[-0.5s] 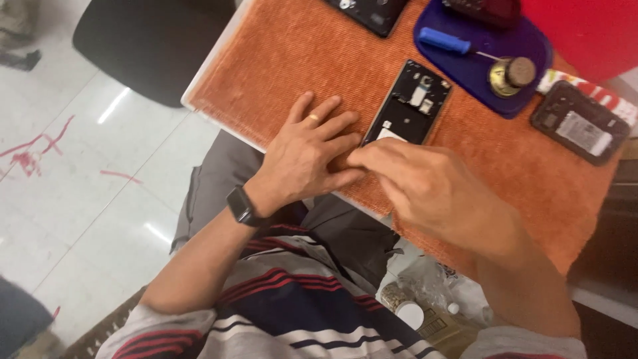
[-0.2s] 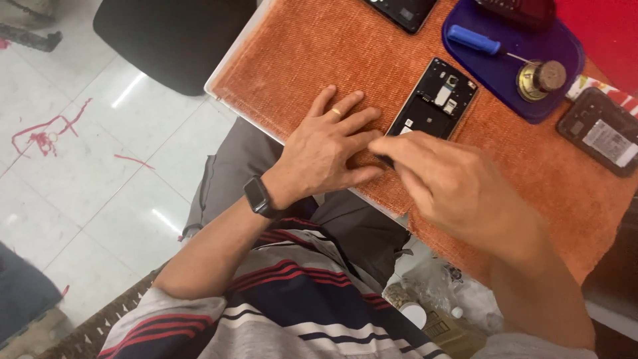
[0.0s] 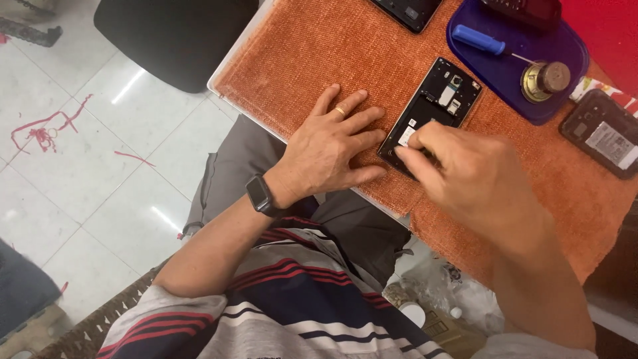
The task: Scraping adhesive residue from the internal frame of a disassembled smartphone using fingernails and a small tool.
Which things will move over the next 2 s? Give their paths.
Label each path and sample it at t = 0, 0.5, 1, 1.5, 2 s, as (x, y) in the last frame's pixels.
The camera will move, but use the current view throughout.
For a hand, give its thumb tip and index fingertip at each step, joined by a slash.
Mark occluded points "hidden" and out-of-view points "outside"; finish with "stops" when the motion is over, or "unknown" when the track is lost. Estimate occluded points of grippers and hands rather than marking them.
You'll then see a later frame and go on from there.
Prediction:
small thin hand tool: (429, 156) (384, 155) (415, 161) (411, 148) (419, 148)
right hand: (400, 148)/(424, 158) (393, 157)/(373, 137) (394, 147)/(376, 120) (389, 146)/(388, 112) (391, 143)/(410, 139)

